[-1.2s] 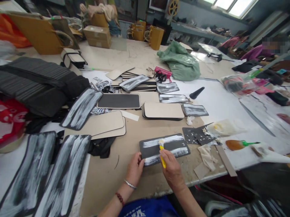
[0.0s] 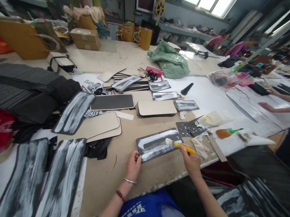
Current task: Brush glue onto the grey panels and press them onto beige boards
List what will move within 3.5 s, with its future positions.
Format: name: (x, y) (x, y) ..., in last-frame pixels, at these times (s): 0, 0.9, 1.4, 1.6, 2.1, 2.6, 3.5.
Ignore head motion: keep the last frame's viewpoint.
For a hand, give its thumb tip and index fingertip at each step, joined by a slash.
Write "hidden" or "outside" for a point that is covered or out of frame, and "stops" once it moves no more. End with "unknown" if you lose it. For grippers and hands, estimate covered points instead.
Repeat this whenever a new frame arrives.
yellow-handled glue brush: (180, 146) (173, 155) (175, 155) (167, 155) (165, 156) (165, 156) (189, 139)
left hand: (140, 156)/(139, 156) (138, 158)/(139, 150) (141, 152)/(140, 156) (140, 153)/(139, 152) (140, 156)/(137, 147) (140, 153)/(141, 154) (142, 158)/(141, 158)
right hand: (182, 147)/(180, 145) (174, 158)/(171, 151) (175, 159)/(171, 153) (169, 158)/(166, 154) (167, 159)/(164, 155) (166, 159)/(162, 156) (191, 137)/(188, 137)

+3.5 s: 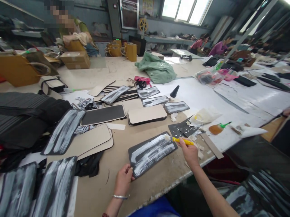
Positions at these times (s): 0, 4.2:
grey rectangular panel: (152, 153) (197, 107)
left hand: (133, 168)/(134, 168) (141, 171)/(142, 163)

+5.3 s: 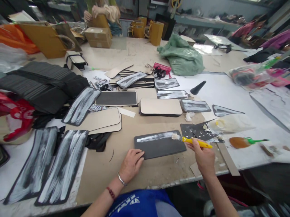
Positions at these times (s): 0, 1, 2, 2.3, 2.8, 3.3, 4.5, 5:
yellow-handled glue brush: (191, 142) hidden (157, 155) (159, 155) (157, 157) (187, 149) (247, 143) (228, 125)
left hand: (142, 158)/(145, 153) (134, 151)/(137, 149) (135, 154)/(136, 149) (133, 154)/(137, 147) (136, 151)/(137, 152) (136, 153)/(135, 155) unknown

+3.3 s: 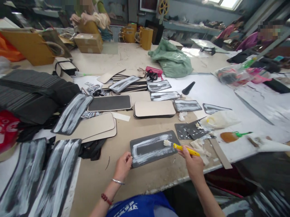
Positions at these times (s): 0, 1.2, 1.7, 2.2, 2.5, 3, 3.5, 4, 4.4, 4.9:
yellow-handled glue brush: (181, 148) (233, 136) (217, 121) (232, 131) (189, 137) (177, 148) (164, 162) (145, 151) (169, 137) (161, 156)
right hand: (184, 147)/(183, 146) (236, 135)/(231, 134) (218, 121)/(217, 121) (232, 130)/(226, 133) (189, 138)/(187, 136) (176, 153)/(173, 148) (167, 166)/(163, 160) (147, 150)/(146, 148) (171, 137)/(171, 136) (163, 155)/(162, 153)

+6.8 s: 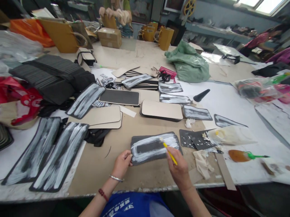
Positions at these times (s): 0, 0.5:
yellow-handled glue brush: (168, 151) (153, 155)
right hand: (169, 155)/(166, 148) (158, 158)/(156, 154)

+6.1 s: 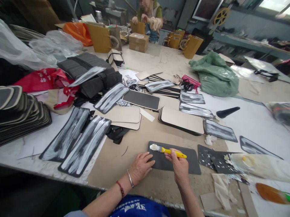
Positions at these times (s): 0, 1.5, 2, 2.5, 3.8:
yellow-handled glue brush: (168, 151) (183, 173) (226, 189) (178, 185) (176, 167)
left hand: (150, 168)/(155, 162) (147, 161)/(154, 160) (149, 166)/(153, 159) stops
right hand: (172, 150)/(171, 150) (187, 173)/(184, 172) (229, 189)/(224, 186) (177, 190)/(175, 179) (181, 168)/(178, 165)

